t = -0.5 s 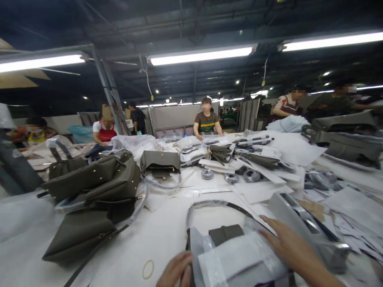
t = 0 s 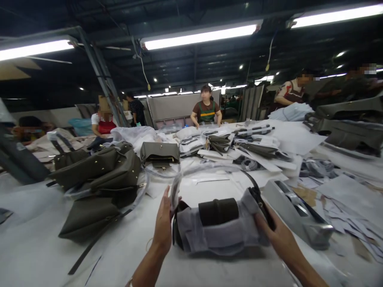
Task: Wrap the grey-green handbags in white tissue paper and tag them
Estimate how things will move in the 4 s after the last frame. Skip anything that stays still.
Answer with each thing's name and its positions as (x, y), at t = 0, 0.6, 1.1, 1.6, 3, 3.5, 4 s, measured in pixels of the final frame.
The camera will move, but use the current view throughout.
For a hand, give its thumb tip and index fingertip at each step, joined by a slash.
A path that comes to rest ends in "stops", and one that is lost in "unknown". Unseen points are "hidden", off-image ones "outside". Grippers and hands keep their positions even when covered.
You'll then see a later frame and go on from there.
grey-green handbag wrapped in white tissue: (220, 225) (222, 231) (219, 231) (218, 232) (248, 207) (248, 207) (223, 219)
coiled strap in plastic wrap: hidden hidden hidden hidden hidden (324, 166) (312, 178)
left hand: (166, 198)/(169, 189) (197, 179)/(199, 189) (184, 179)/(191, 179) (186, 192)/(190, 193) unknown
right hand: (257, 215)/(260, 201) (235, 186)/(232, 175) (235, 195)/(236, 173) (245, 185)/(237, 182) (298, 178)/(300, 174) (304, 173)/(306, 172) (318, 194)/(317, 183)

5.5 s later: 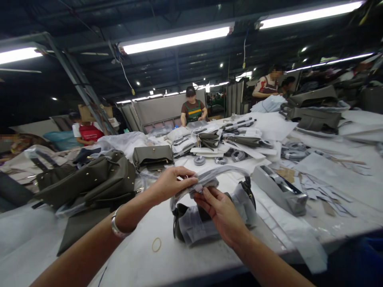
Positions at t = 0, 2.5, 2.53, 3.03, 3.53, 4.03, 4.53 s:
grey-green handbag wrapped in white tissue: (211, 217) (220, 208) (220, 208) (219, 209) (212, 216) (210, 218) (208, 217)
coiled strap in plastic wrap: (206, 185) (212, 181) (211, 182) (212, 179) (217, 180) (213, 180) (210, 184)
small white and brown paper strip: hidden hidden hidden (294, 175) (223, 185) (225, 199) (221, 197)
left hand: (198, 180)/(198, 177) (205, 175)/(201, 175) (204, 174)/(201, 175) (209, 174)/(205, 175) (214, 178)/(215, 179) (210, 179)/(213, 179) (209, 178)/(205, 166)
right hand: (203, 187)/(197, 184) (300, 191)/(302, 189) (300, 191)/(302, 190) (290, 181)/(284, 182) (216, 183)/(211, 184) (217, 181)/(208, 180) (222, 178)/(211, 181)

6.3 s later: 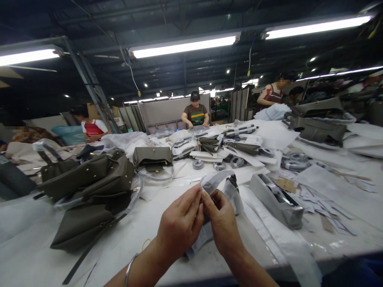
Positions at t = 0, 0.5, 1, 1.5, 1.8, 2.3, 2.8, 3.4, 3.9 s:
grey-green handbag wrapped in white tissue: (205, 227) (201, 223) (206, 220) (206, 220) (205, 220) (204, 218) (206, 225) (206, 226) (204, 222)
coiled strap in plastic wrap: (209, 183) (206, 186) (203, 184) (202, 183) (201, 182) (204, 181) (205, 181) (203, 182) (208, 185)
left hand: (199, 207)/(205, 192) (203, 196)/(199, 184) (204, 194)/(198, 184) (203, 191)/(198, 182) (203, 189)/(197, 181) (204, 190)/(199, 182) (204, 196)/(202, 184) (202, 199)/(202, 188) (203, 198)/(202, 189)
right hand: (203, 192)/(202, 196) (206, 191)/(201, 187) (284, 196)/(284, 197) (304, 196)/(298, 201) (301, 215)/(300, 220) (281, 213)/(277, 212) (207, 196)/(206, 202) (214, 201)/(209, 205) (214, 201)/(207, 201)

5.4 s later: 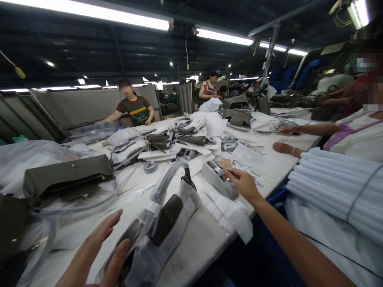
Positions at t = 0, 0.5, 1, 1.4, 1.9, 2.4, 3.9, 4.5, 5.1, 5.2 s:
grey-green handbag wrapped in white tissue: (165, 231) (161, 221) stops
brown hang tag with string and clear pouch: hidden hidden (235, 151) (219, 195) (196, 257) (210, 258) (216, 249) (225, 251) (213, 270) (211, 270)
right hand: (224, 172)/(221, 172) (219, 164)/(219, 162) (231, 146)/(228, 146) (215, 182)/(211, 184) (201, 232)/(193, 221) (207, 252)/(201, 229) (216, 250)/(222, 267) (223, 254)/(225, 267) (214, 266)/(210, 262) (214, 265)/(204, 251)

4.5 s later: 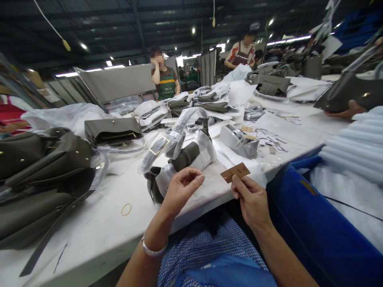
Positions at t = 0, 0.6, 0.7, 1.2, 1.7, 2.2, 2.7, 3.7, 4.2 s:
grey-green handbag wrapped in white tissue: (181, 163) (181, 163) (181, 163) (181, 163) (181, 163) (181, 163) (181, 163) (169, 173) (147, 176)
brown hang tag with string and clear pouch: (235, 172) (223, 182) (221, 183) (208, 190) (209, 180) (208, 178) (204, 187) (167, 167) (170, 176)
left hand: (203, 176)/(201, 178) (193, 166)/(193, 168) (195, 166)/(196, 168) (201, 160)/(202, 163) (208, 154)/(209, 157) (204, 164)/(205, 170) (204, 165)/(207, 162) (151, 154)/(161, 148) (131, 158)/(139, 149)
right hand: (232, 177)/(233, 188) (224, 183)/(220, 183) (223, 182)/(216, 177) (217, 190)/(215, 193) (210, 185)/(209, 168) (223, 187)/(210, 170) (198, 191)/(195, 177) (158, 157)/(159, 165) (161, 168)/(160, 160)

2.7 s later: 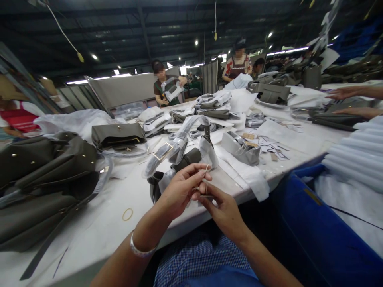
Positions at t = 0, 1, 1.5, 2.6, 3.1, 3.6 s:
grey-green handbag wrapped in white tissue: (181, 167) (158, 179) (151, 180) (151, 180) (151, 180) (169, 173)
brown hang tag with string and clear pouch: (205, 193) (170, 172) (172, 180) (135, 173) (127, 190) (153, 216)
left hand: (206, 171)/(209, 168) (155, 159)/(164, 153) (135, 162)/(143, 154) (139, 178)/(137, 159) (127, 192)/(117, 180) (154, 234)/(158, 229)
right hand: (199, 197)/(196, 183) (161, 162)/(162, 170) (164, 173)/(163, 165) (147, 174)/(122, 147) (142, 173)/(138, 155) (158, 178)/(145, 169)

